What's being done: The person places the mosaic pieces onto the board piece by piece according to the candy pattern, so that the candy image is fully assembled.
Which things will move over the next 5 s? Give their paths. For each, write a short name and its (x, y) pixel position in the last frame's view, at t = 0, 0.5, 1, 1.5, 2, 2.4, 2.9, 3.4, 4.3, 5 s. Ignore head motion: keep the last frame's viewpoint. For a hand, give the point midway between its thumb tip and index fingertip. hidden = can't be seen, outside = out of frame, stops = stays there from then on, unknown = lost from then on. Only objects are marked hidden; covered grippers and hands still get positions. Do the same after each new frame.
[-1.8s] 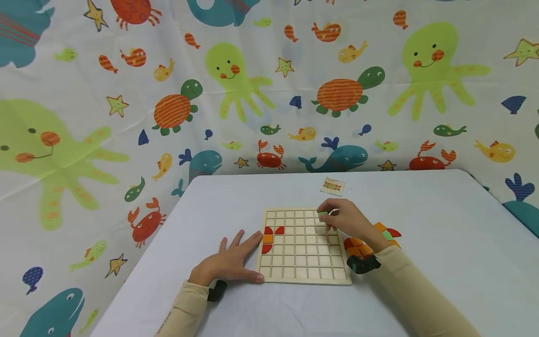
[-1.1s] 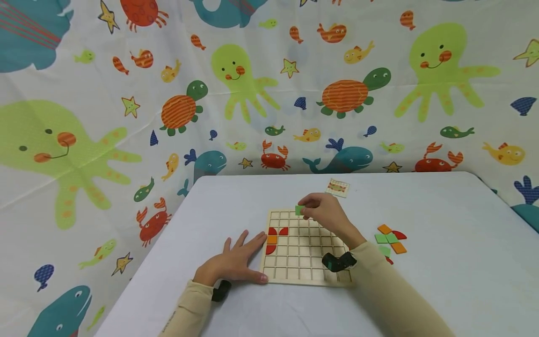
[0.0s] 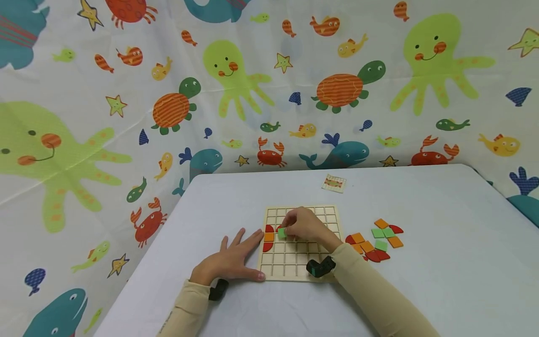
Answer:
right hand: (279, 232) (278, 235) (277, 236) (276, 236) (285, 225) (299, 213) (329, 203) (341, 202) (376, 213) (363, 219)

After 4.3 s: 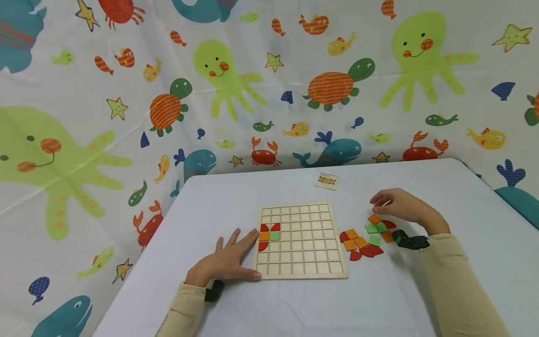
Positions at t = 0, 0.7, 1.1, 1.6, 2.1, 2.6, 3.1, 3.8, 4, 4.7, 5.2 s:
red quarter-circle tile: (344, 237) (344, 237) (344, 237) (345, 235) (347, 237) (346, 237) (336, 216) (314, 214) (303, 215) (275, 231) (274, 244)
right hand: (368, 209) (356, 216) (339, 237) (340, 241) (345, 240) (345, 240) (330, 217) (309, 212) (297, 213) (269, 230) (268, 242)

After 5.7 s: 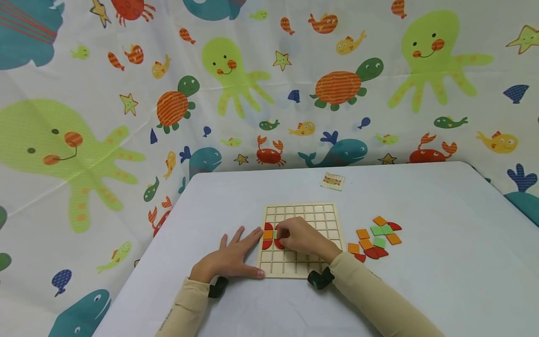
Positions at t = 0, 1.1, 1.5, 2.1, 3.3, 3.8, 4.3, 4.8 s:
orange square tile: (379, 221) (379, 221) (379, 221) (379, 221) (379, 221) (380, 221) (377, 220) (369, 209)
right hand: (275, 243) (279, 243) (290, 231) (312, 212) (382, 221) (382, 224) (375, 222) (360, 214)

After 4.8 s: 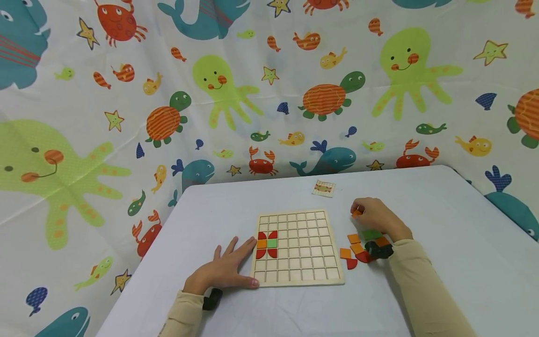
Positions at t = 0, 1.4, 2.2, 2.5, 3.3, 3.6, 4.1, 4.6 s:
orange square tile: (357, 213) (285, 224) (282, 233) stops
right hand: (349, 218) (282, 223) (279, 231) (279, 232) (278, 233) (278, 229) (288, 217) (317, 222)

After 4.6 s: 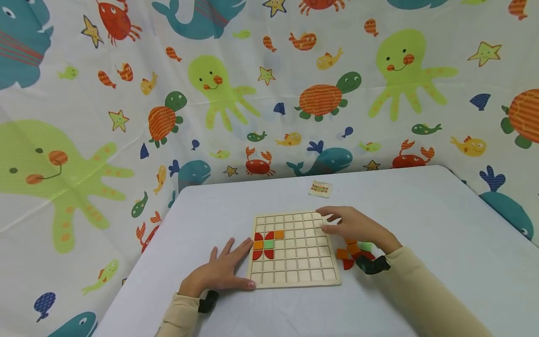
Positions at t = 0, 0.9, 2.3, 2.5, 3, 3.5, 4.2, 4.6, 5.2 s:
light green square tile: (363, 234) (362, 234) (349, 220) (339, 224) (311, 234) (293, 234) (280, 242) stops
right hand: (314, 222) (358, 234) (340, 226) (331, 226) (305, 233) (286, 233) (274, 240) stops

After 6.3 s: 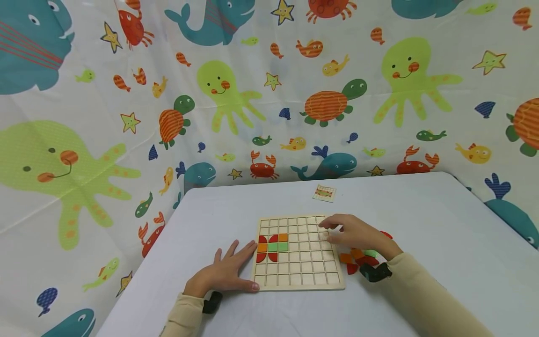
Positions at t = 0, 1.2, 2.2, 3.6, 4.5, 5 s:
orange square tile: hidden (354, 243) (317, 240) (283, 256) stops
right hand: (319, 235) (348, 247) (310, 238) (281, 255) (280, 255) (292, 243)

